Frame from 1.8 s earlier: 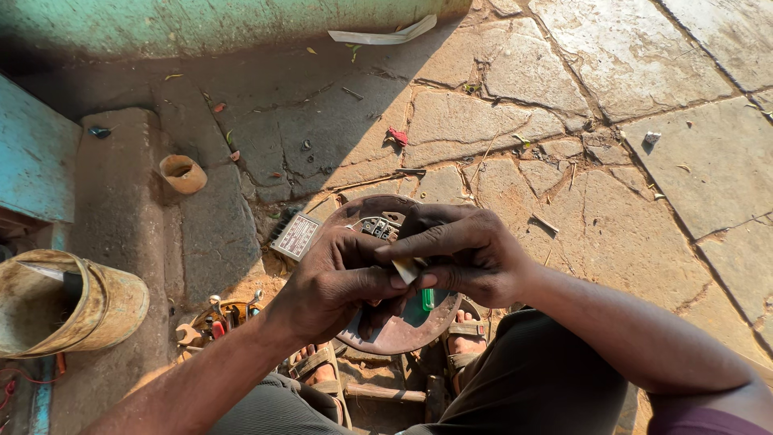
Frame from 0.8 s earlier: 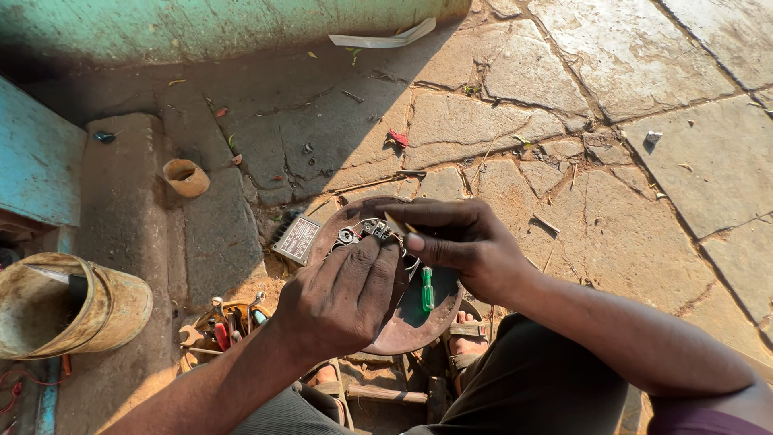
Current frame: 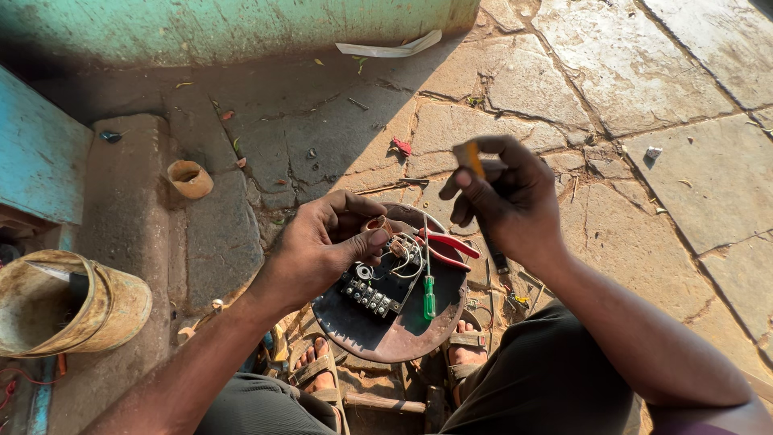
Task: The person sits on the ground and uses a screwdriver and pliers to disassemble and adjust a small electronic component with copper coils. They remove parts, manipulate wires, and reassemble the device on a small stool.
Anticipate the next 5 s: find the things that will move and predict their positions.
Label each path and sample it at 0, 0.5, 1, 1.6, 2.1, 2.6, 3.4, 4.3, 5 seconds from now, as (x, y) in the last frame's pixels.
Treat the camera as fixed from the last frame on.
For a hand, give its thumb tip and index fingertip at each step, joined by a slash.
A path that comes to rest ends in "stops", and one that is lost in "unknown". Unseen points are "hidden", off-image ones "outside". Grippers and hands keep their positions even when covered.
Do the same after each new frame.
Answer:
small copper coil: (377, 230) (389, 235) (402, 255) (397, 260) (401, 258) (404, 260) (388, 241) (383, 223) (402, 235)
thin scraper blade with yellow end: (472, 163) (428, 239) (425, 238) (420, 218) (425, 218) (425, 231) (428, 220) (455, 178) (417, 220)
left hand: (386, 235)/(384, 218) (376, 227)/(401, 221) (389, 247)/(411, 239) (389, 250)/(406, 239) (388, 249)/(390, 225) (393, 251)/(395, 226) (362, 208)/(406, 231) (358, 199)/(394, 224) (415, 275)/(411, 238)
right hand: (463, 176)/(460, 156) (442, 263)/(417, 212) (449, 258)/(422, 232) (435, 225)/(420, 200) (442, 225)/(416, 197) (431, 252)/(408, 220) (423, 257)/(414, 201) (451, 199)/(449, 163) (428, 237)/(412, 204)

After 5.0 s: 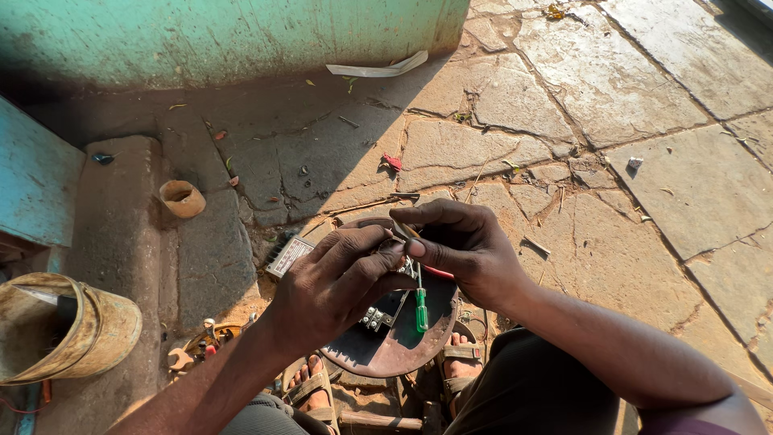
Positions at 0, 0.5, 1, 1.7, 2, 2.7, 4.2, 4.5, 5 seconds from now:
small copper coil: (390, 247) (392, 258) (394, 270) (393, 250) (397, 247) (388, 265) (388, 264) (391, 259) (379, 259)
thin scraper blade with yellow end: (405, 232) (429, 218) (417, 257) (404, 231) (408, 238) (411, 251) (456, 205) (417, 227) (407, 238)
left hand: (404, 286)/(398, 250) (385, 282)/(388, 255) (372, 251)/(406, 259) (407, 290)/(398, 257) (404, 293)/(403, 265) (368, 250)/(397, 247) (403, 287)/(391, 253) (376, 255)/(397, 243) (354, 242)/(388, 240)
right hand: (416, 248)/(399, 218) (434, 240)/(424, 201) (423, 281)/(412, 249) (418, 254)/(396, 216) (424, 250)/(408, 225) (415, 279)/(403, 239) (457, 206)/(443, 169) (423, 259)/(405, 212) (414, 263)/(402, 234)

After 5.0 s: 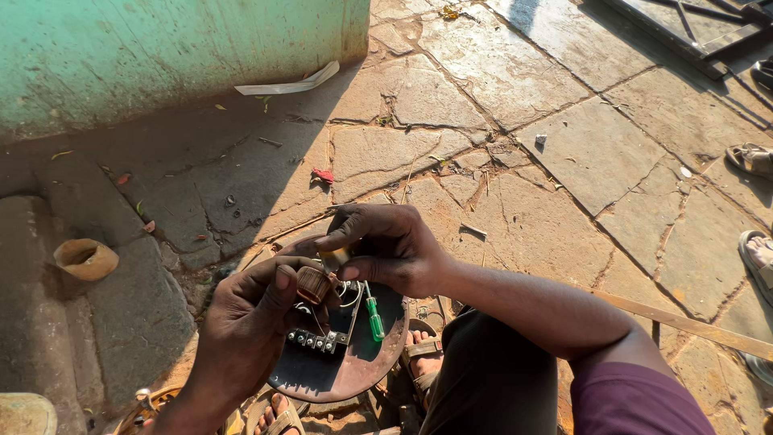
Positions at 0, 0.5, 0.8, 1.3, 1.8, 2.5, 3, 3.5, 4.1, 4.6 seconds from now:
small copper coil: (313, 284) (303, 270) (312, 276) (322, 279) (327, 286) (305, 267) (282, 291) (332, 339) (343, 364) (316, 314)
thin scraper blade with yellow end: (335, 257) (336, 222) (332, 243) (339, 246) (346, 251) (385, 185) (388, 199) (408, 279) (412, 292) (388, 228)
left hand: (280, 273)/(319, 262) (317, 291)/(301, 260) (337, 299)/(314, 268) (347, 301)/(326, 281) (299, 279)/(336, 271) (287, 271)/(309, 245) (306, 296)/(270, 271) (331, 408)/(344, 371) (349, 413)/(348, 391) (335, 321)/(315, 291)
right hand: (346, 281)/(329, 254) (345, 240)/(326, 210) (339, 262)/(315, 226) (366, 227)/(350, 201) (355, 286)/(333, 240) (398, 204)/(385, 175) (391, 222)/(348, 198) (374, 344)/(363, 318) (383, 365)/(363, 339) (401, 259)/(348, 212)

